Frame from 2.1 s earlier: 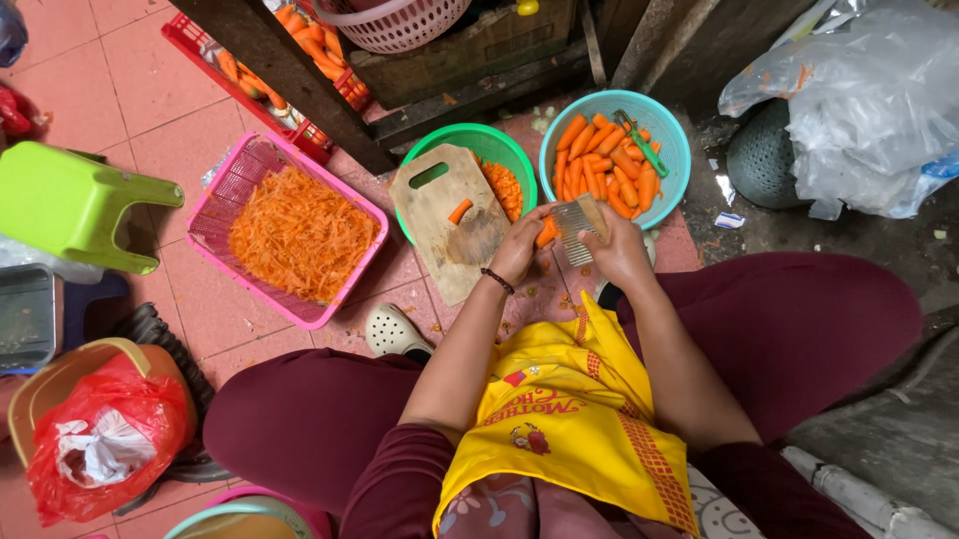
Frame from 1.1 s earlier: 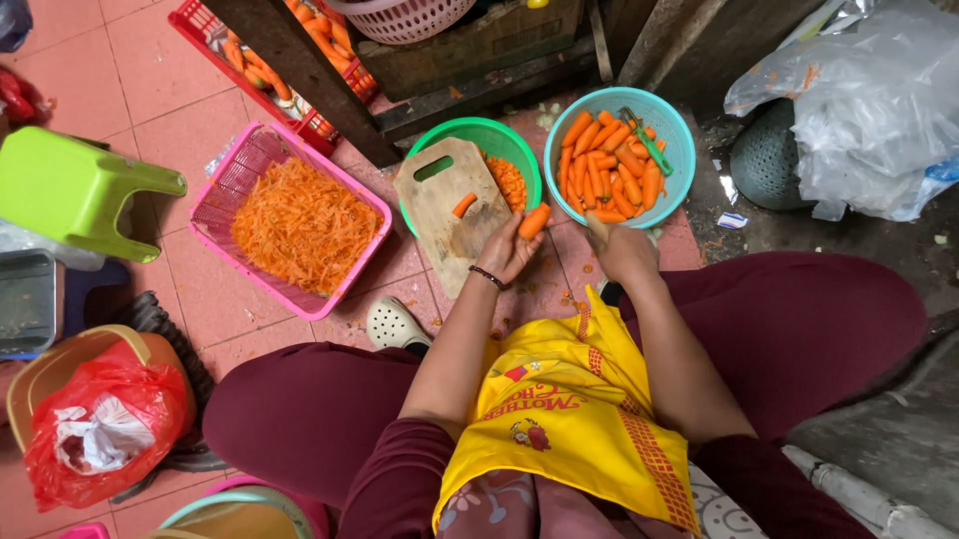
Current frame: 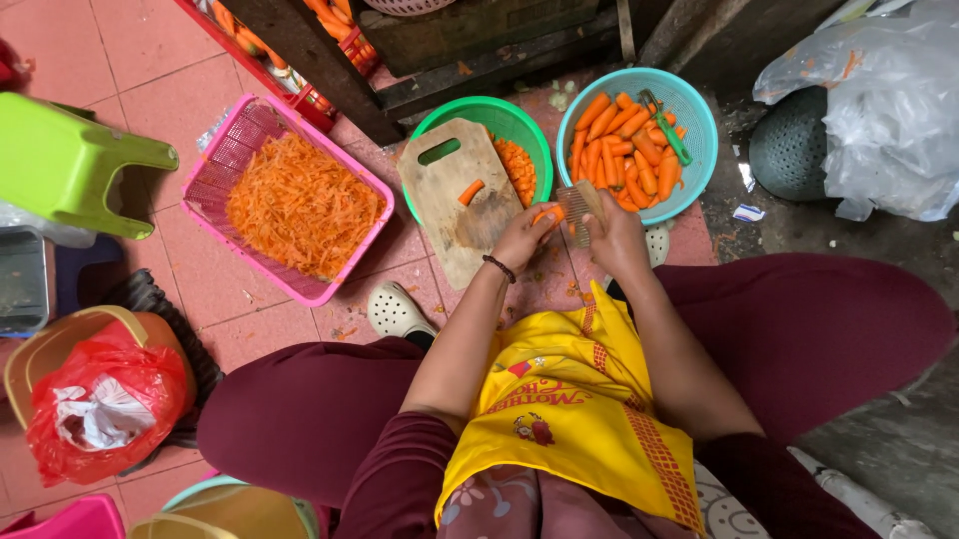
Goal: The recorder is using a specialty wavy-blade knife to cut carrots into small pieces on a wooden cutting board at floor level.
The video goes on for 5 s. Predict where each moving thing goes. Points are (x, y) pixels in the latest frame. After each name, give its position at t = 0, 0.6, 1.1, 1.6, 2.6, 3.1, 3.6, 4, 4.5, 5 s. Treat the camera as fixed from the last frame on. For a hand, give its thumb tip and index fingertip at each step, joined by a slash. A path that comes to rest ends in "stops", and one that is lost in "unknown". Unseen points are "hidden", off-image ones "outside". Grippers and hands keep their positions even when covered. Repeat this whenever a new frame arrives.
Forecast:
wavy-blade knife with wooden handle: (580, 211) (588, 204) (514, 218) (473, 205) (459, 205) (477, 215) (465, 213) (468, 218) (465, 218) (487, 216)
thick peeled carrot: (550, 214) (553, 205) (470, 218) (469, 221) (467, 222) (467, 227) (473, 235) (477, 235) (472, 233) (472, 228)
left hand: (553, 214)/(559, 204) (564, 209)/(568, 192) (472, 219)/(463, 205) (466, 221)/(458, 209) (470, 225)/(460, 215) (473, 230)/(464, 220) (472, 233)/(465, 225) (472, 234)/(466, 228) (461, 232)/(465, 231) (458, 228)/(461, 218)
right hand: (587, 220)/(593, 194) (599, 213)/(607, 186) (525, 232)/(525, 214) (483, 219)/(485, 207) (476, 218)/(475, 208) (486, 222)/(488, 201) (479, 225)/(479, 219) (475, 234)/(477, 219) (476, 236)/(478, 227) (492, 223)/(495, 205)

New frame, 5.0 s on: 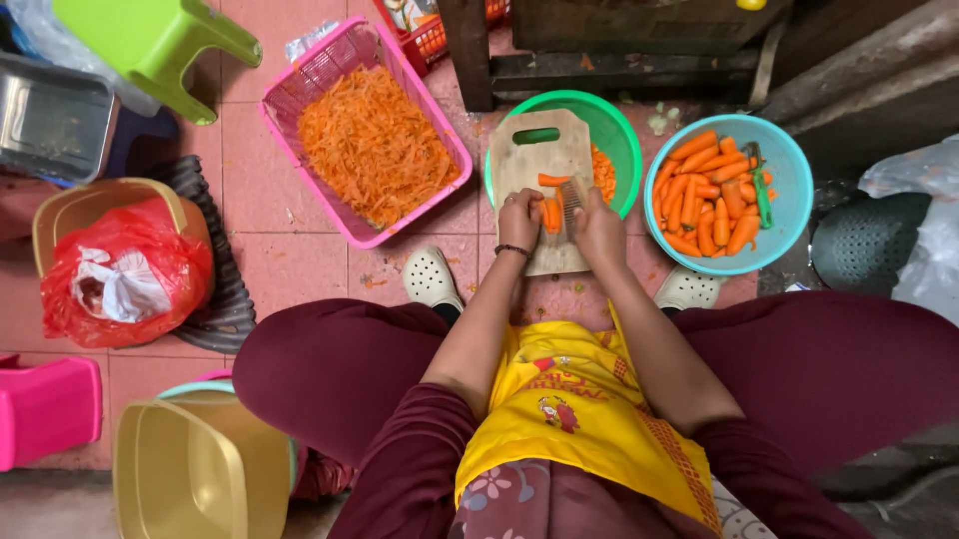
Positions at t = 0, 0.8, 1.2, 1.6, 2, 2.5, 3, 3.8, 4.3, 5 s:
wavy-blade knife with wooden handle: (575, 207) (564, 198) (562, 198) (562, 202) (554, 205) (546, 212) (549, 207) (596, 236) (583, 203) (553, 191)
thick peeled carrot: (550, 214) (552, 216) (553, 215) (552, 216) (549, 219) (544, 224) hidden hidden (541, 193) (549, 217)
left hand: (536, 210)/(542, 200) (551, 222)/(552, 206) (553, 219)/(552, 206) (550, 223)/(548, 209) (549, 223)/(545, 217) (545, 220)/(542, 219) (541, 219)/(538, 222) (581, 181)/(568, 164) (540, 191)/(535, 176) (550, 215)/(543, 203)
right hand: (578, 216)/(586, 198) (575, 215)/(576, 200) (572, 216)/(574, 204) (573, 218)/(574, 208) (566, 224)/(568, 210) (560, 228)/(559, 212) (561, 227)/(558, 216) (604, 241)/(604, 229) (581, 206)/(585, 202) (560, 207)/(564, 193)

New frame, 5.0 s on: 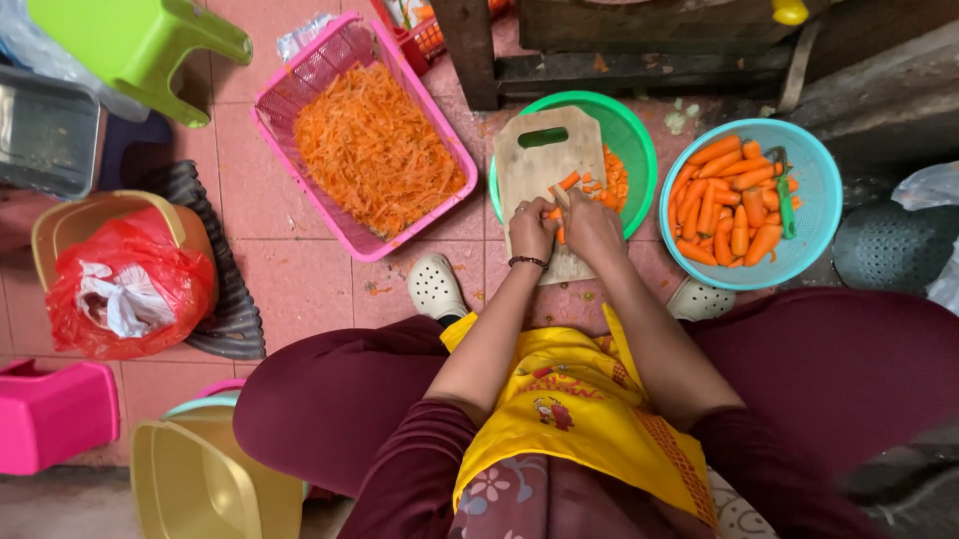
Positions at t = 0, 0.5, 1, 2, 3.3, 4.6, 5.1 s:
wavy-blade knife with wooden handle: (562, 199) (564, 205) (554, 197) (586, 204) (566, 204) (562, 197) (556, 199)
right hand: (569, 216)/(574, 202) (566, 223)/(575, 208) (559, 218)/(564, 202) (585, 212)/(596, 195) (571, 216)/(576, 201) stops

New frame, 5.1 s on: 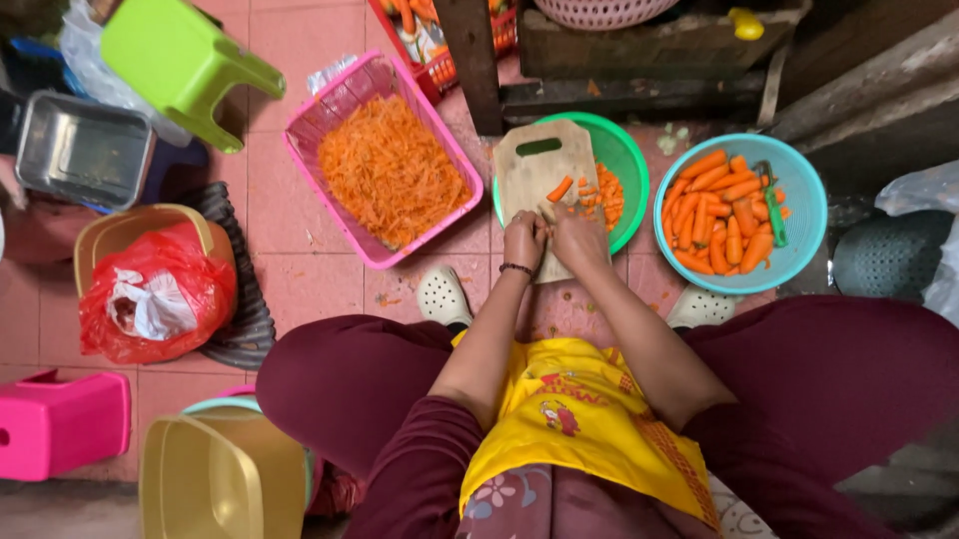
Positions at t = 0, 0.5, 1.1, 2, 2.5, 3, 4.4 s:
wavy-blade knife with wooden handle: (547, 214) (564, 222) (581, 205) (560, 214) (550, 215) (555, 227) (579, 217)
thin carrot slice: (560, 189) (560, 189) (546, 195) (548, 227) (542, 228) (544, 231) (550, 227)
left hand: (547, 231)/(541, 230) (538, 213)/(537, 209) (535, 202)/(543, 193) (541, 229)/(539, 220) stops
right hand: (556, 228)/(560, 213) (567, 225)/(576, 207) (586, 210)/(592, 202) (562, 228)/(570, 216) (558, 228)/(561, 209) (560, 232)/(570, 217) (583, 226)/(591, 211)

